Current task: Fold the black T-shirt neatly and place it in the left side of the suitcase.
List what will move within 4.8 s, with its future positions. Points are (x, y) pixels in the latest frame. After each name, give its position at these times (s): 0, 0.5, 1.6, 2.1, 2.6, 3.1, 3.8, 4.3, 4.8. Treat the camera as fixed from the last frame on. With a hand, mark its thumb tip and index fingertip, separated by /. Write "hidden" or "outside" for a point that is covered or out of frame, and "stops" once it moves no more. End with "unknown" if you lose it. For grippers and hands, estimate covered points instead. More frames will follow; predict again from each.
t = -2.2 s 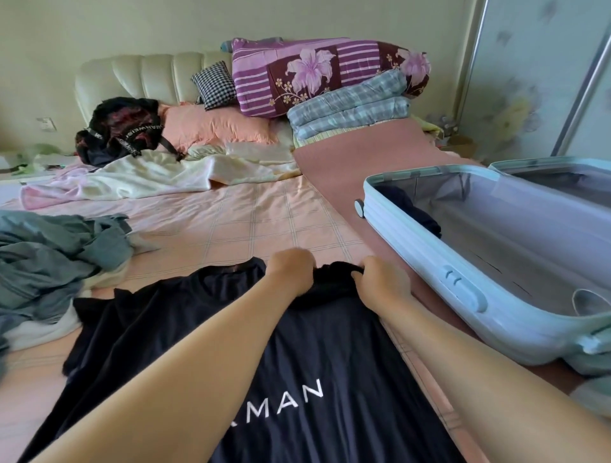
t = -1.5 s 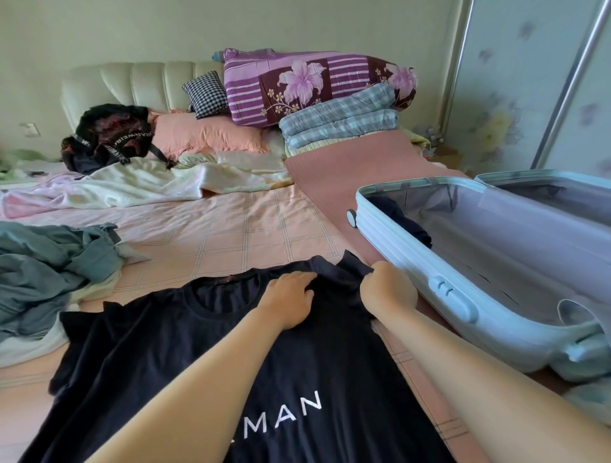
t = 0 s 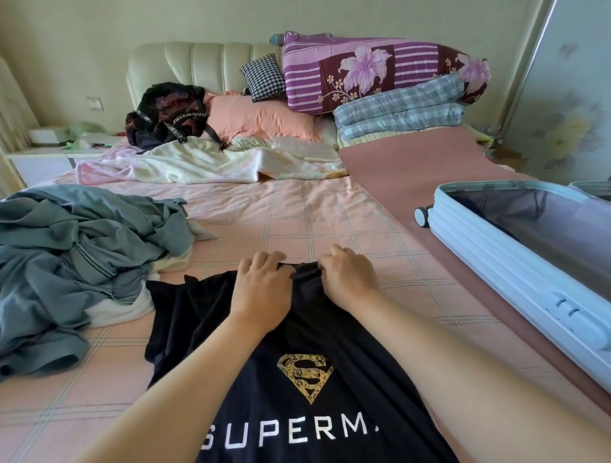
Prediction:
black Superman T-shirt: (296, 391) (309, 432) outside outside outside (293, 458) (259, 437) (244, 449) (291, 417)
left hand: (288, 281)/(292, 268) (335, 339)/(356, 333) outside outside outside (283, 352)/(301, 329) (159, 323)/(132, 310) (169, 272)/(167, 284) (215, 311)/(247, 315)
right hand: (331, 269)/(326, 267) (372, 341)/(359, 321) outside outside outside (310, 369)/(315, 335) (227, 325)/(225, 322) (193, 288)/(193, 269) (268, 309)/(290, 292)

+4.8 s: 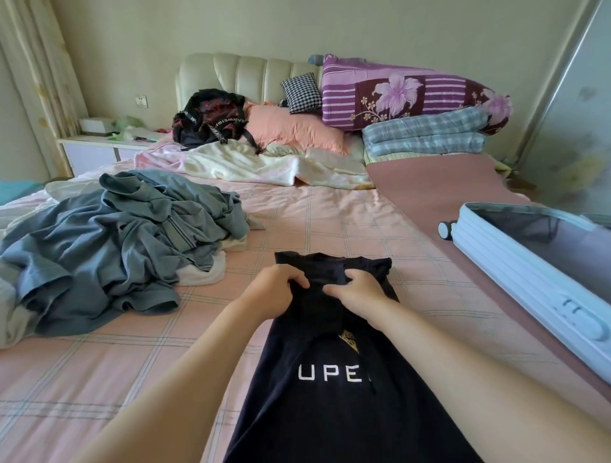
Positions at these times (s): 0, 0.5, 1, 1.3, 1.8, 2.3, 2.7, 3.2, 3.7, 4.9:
black Superman T-shirt: (339, 372) (348, 357) (352, 350) (356, 352) (356, 357) (363, 450) outside outside outside outside
left hand: (282, 281)/(307, 287) (294, 262)/(311, 235) (303, 244)/(309, 253) (320, 251)/(329, 249) (329, 292)/(320, 266) (344, 373)/(322, 367) outside outside outside outside
right hand: (324, 285)/(338, 276) (365, 268)/(366, 259) (379, 260)/(378, 254) (379, 262)/(380, 250) (349, 289)/(358, 269) (350, 377)/(351, 330) outside outside outside outside

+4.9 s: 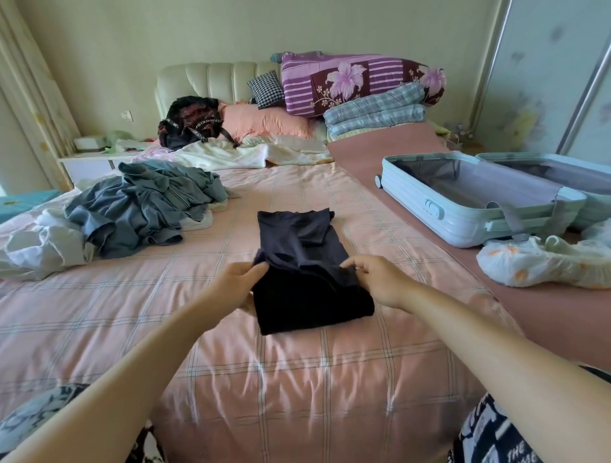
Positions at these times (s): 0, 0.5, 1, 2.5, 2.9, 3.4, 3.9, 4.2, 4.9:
black Superman T-shirt: (307, 277) (304, 269) (307, 262) (307, 262) (307, 257) (305, 256) (301, 246) (307, 264) (302, 262)
left hand: (266, 266)/(274, 280) (277, 257)/(264, 257) (277, 224)/(277, 217) (271, 231)/(281, 218) (265, 228)/(272, 205) (298, 266)/(297, 242) (283, 274)/(289, 281) (276, 268)/(275, 276) (312, 295)/(305, 253)
right hand: (346, 274)/(339, 280) (327, 249)/(332, 241) (331, 229)/(336, 228) (295, 243)/(296, 239) (307, 226)/(313, 219) (319, 257)/(319, 240) (336, 277)/(319, 268) (345, 261)/(353, 256) (310, 281)/(303, 251)

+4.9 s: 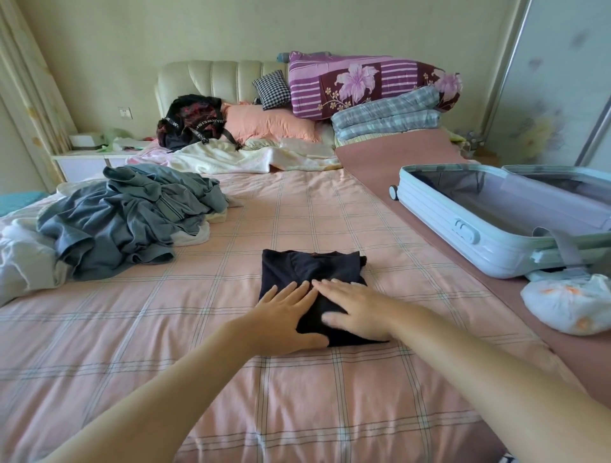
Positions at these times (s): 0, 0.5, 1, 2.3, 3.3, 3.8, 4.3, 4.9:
black Superman T-shirt: (313, 294) (315, 288) (315, 268) (301, 275) (333, 271) (436, 277) (425, 269) (450, 270)
left hand: (326, 338)/(317, 282) (273, 311)/(266, 320) (282, 243)/(271, 245) (261, 272)/(278, 255) (326, 267)/(315, 234) (428, 247)/(429, 228) (431, 256)/(421, 243) (363, 240)/(359, 227)
right hand: (322, 318)/(314, 279) (357, 306)/(368, 309) (348, 243)/(357, 251) (332, 293)/(335, 285) (348, 262)/(345, 229) (457, 261)/(449, 243) (434, 298)/(445, 253) (374, 243)/(374, 239)

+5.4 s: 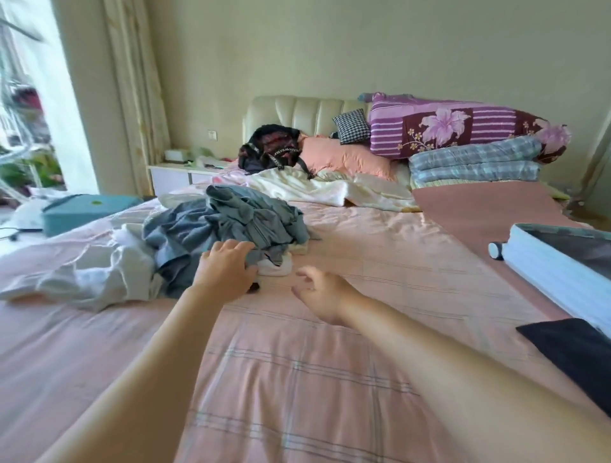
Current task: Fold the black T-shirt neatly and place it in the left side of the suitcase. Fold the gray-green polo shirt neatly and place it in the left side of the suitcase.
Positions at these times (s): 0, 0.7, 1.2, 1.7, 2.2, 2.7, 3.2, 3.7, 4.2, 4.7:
gray-green polo shirt: (260, 215) (266, 202) (259, 204) (263, 205) (266, 225) (349, 310) (357, 321) (356, 348) (322, 348) (303, 317)
left hand: (254, 263)/(252, 241) (192, 248)/(200, 245) (195, 232)/(189, 211) (203, 250)/(189, 228) (238, 246)/(227, 199) (312, 307)/(325, 255) (307, 277)/(323, 275) (356, 365)/(379, 346) (340, 314)/(356, 284) (299, 249)/(322, 251)
right hand: (291, 286)/(296, 269) (219, 217)/(223, 183) (230, 209)/(241, 221) (236, 218)/(227, 197) (242, 221)/(259, 235) (401, 332)/(410, 331) (411, 336)/(393, 312) (430, 347)/(412, 298) (391, 337)/(380, 298) (378, 305)/(381, 319)

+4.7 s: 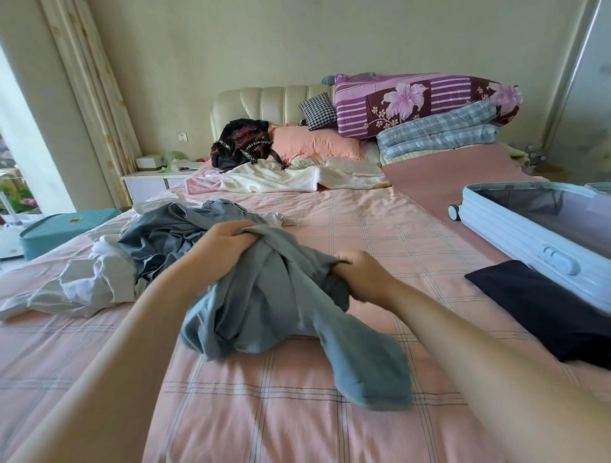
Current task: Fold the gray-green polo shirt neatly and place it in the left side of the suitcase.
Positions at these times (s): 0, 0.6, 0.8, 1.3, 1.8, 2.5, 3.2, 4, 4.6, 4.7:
gray-green polo shirt: (282, 296) (251, 298) (260, 301) (253, 285) (232, 283) (262, 281) (298, 295) (289, 288) (281, 295) (283, 297)
left hand: (255, 233)/(273, 232) (288, 376)/(298, 330) (261, 326)/(266, 324) (202, 264)/(212, 271) (199, 240)/(190, 189) (282, 281)/(299, 274) (276, 294)/(299, 295) (280, 298)/(289, 288) (209, 296)/(217, 272) (243, 297)/(266, 266)
right hand: (334, 272)/(338, 283) (316, 291)/(305, 259) (312, 318)/(299, 294) (361, 251)/(368, 270) (274, 258)/(268, 226) (366, 267)/(350, 273) (344, 322)/(326, 290) (314, 317)/(304, 285) (331, 320)/(318, 283) (325, 319)/(310, 289)

